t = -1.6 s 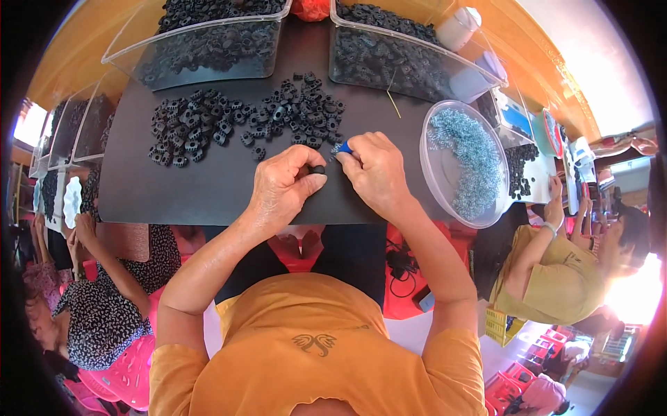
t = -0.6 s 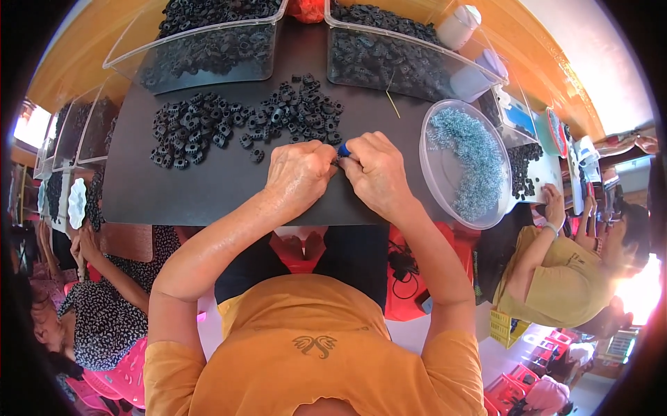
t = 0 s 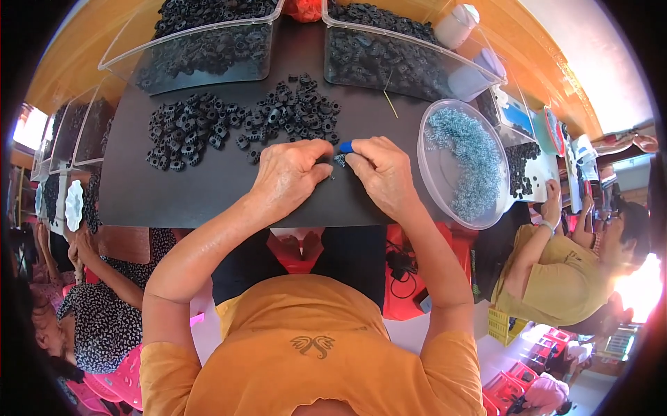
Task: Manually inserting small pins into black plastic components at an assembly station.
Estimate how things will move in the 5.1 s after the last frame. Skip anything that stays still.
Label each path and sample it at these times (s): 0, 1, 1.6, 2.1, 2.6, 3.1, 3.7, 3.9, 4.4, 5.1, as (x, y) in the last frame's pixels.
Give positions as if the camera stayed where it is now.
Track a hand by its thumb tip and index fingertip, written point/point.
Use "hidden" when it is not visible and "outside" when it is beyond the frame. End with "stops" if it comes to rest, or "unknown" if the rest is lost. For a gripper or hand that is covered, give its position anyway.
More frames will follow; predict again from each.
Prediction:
black plastic housing: (324, 160) hidden (288, 171) (292, 176) (289, 175) (290, 171) (290, 173) (290, 176) (296, 189) (287, 196)
small pale blue pin: hidden hidden hidden hidden (326, 163) (331, 161) (302, 183) (301, 182) hidden hidden
left hand: (326, 168)/(327, 155) (317, 159)/(308, 154) (295, 177)/(306, 165) (297, 182)/(300, 166) (294, 181)/(296, 165) (292, 171)/(296, 160) (283, 172)/(287, 159) (284, 173)/(287, 161) (295, 192)/(293, 180) (290, 200)/(290, 189)
right hand: (351, 158)/(354, 152) (349, 171)/(351, 159) (338, 174)/(344, 167) (336, 171)/(342, 166) (337, 170)/(345, 169) (342, 170)/(348, 162) (310, 187)/(314, 177) (310, 189)/(312, 178) (312, 190)/(315, 182) (309, 178)/(313, 176)

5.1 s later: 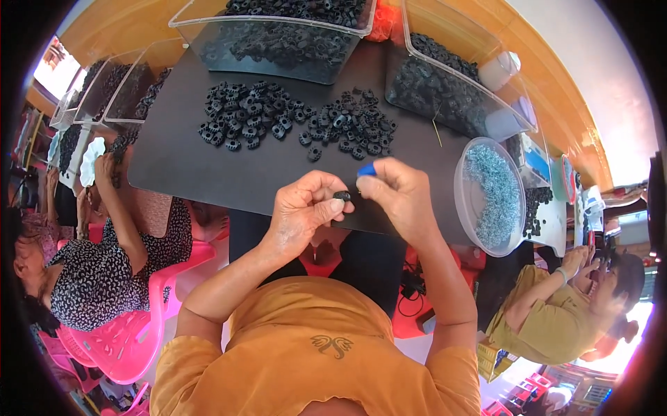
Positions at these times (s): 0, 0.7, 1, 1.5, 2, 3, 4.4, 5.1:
black plastic housing: (342, 197) (335, 194) (336, 195) (335, 195) (332, 186) (341, 198) (338, 187) hidden
black plastic cover piece: hidden hidden hidden hidden (357, 182) (346, 196) (342, 187) hidden
left hand: (345, 200)/(345, 190) (339, 198)/(338, 187) (338, 201)/(337, 188) (337, 202)/(337, 188) (333, 192)/(333, 181) (339, 198)/(345, 194) (332, 191)/(338, 183) (331, 205)/(336, 195)
right hand: (363, 184)/(366, 183) (338, 143)/(333, 138) (351, 144)/(350, 134) (338, 145)/(339, 140) (363, 183)/(361, 176) (357, 197)/(364, 198) (370, 189)/(372, 179) (389, 182)/(388, 181)

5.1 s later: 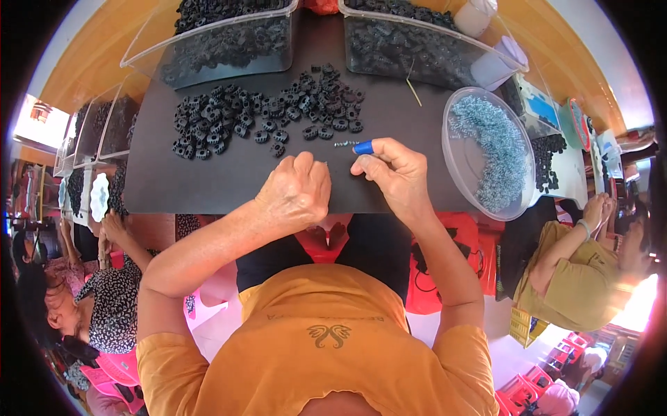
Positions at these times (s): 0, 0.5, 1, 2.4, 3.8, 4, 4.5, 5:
black plastic housing: hidden hidden hidden (285, 173) (271, 179) (285, 182) (292, 192) (295, 184)
small pale blue pin: (326, 172) (326, 172) (326, 172) hidden (291, 168) hidden hidden hidden
left hand: (309, 195)/(311, 184) (335, 85)/(337, 83) (280, 117)/(282, 105) (289, 181)/(287, 167) (278, 186)/(274, 174) (291, 191)/(284, 176) (300, 201)/(296, 185) (301, 194)/(300, 178)
right hand: (363, 160)/(361, 159) (353, 168)/(350, 162) (361, 168)/(360, 164) (327, 168)/(330, 161) (305, 168)/(304, 158) (301, 182)/(300, 172) (306, 187)/(306, 180) (314, 183)/(315, 177)

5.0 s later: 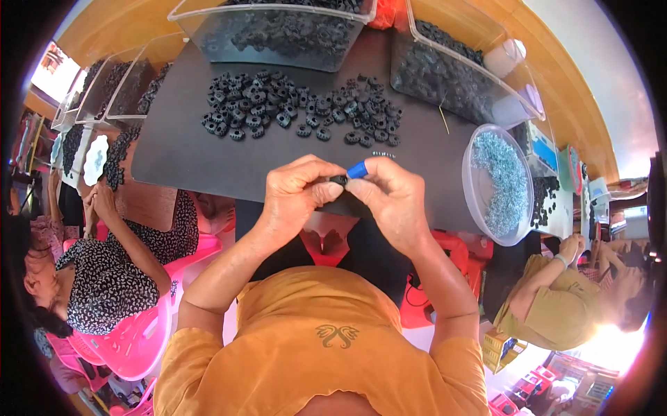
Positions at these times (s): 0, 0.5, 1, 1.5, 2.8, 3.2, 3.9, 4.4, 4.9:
black plastic housing: (338, 181) (336, 185) (329, 187) (322, 174) (333, 177) (330, 179) (330, 168) hidden hidden
left hand: (343, 192)/(343, 176) (338, 193)/(342, 178) (335, 194)/(339, 179) (327, 183)/(326, 168) (334, 182)/(336, 169) (333, 184)/(335, 176) (326, 178)/(330, 165) (328, 189)/(333, 177) (342, 162)/(344, 156)
right hand: (355, 184)/(357, 178) (349, 185)/(352, 182) (340, 183)/(347, 183) (338, 123)/(335, 119) (349, 176)/(348, 170) (344, 182)/(352, 183) (356, 177)/(354, 162) (375, 170)/(370, 164) (369, 171)/(365, 162)

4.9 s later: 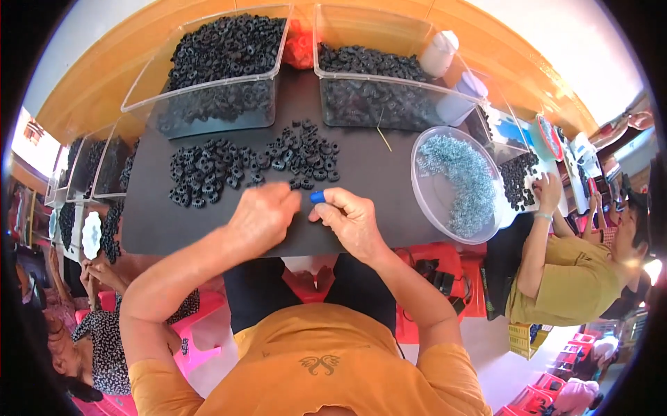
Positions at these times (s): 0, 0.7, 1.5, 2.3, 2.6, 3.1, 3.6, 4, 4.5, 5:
black plastic housing: hidden hidden (292, 203) (285, 211) (287, 212) (291, 213) (299, 215) (305, 215) (309, 230) (300, 221)
small pale blue pin: hidden hidden (328, 188) hidden hidden (330, 193) (322, 203) (313, 214) hidden hidden
left hand: (290, 206)/(290, 200) (293, 180)/(294, 164) (293, 205)/(298, 194) (289, 215)/(289, 205) (291, 216)/(291, 207) (294, 218)/(293, 208) (300, 214)/(299, 206) (301, 215)/(302, 204) (309, 232)/(310, 220) (299, 225)/(301, 215)
right hand: (319, 207)/(313, 200) (328, 200)/(324, 194) (335, 191)/(333, 179) (336, 195)/(334, 192) (334, 197)/(335, 191) (341, 199)/(345, 192) (347, 199)/(351, 196) (325, 213)/(323, 205) (315, 229)/(324, 224) (322, 188)/(326, 181)

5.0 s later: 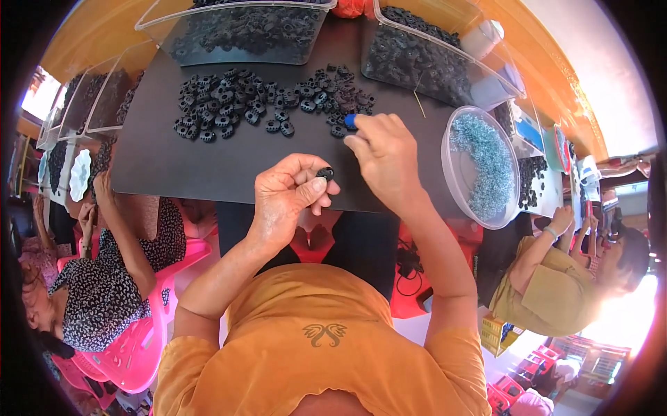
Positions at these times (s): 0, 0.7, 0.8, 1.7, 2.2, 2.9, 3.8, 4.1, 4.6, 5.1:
right hand: (353, 142)/(359, 136) (340, 127)/(336, 122) (340, 127)/(336, 120) (339, 181)/(333, 179) (352, 174)/(349, 165) (346, 166)/(342, 154) (346, 181)/(345, 168) (349, 180)/(346, 168) (349, 176)/(347, 168) (345, 183)/(352, 181)

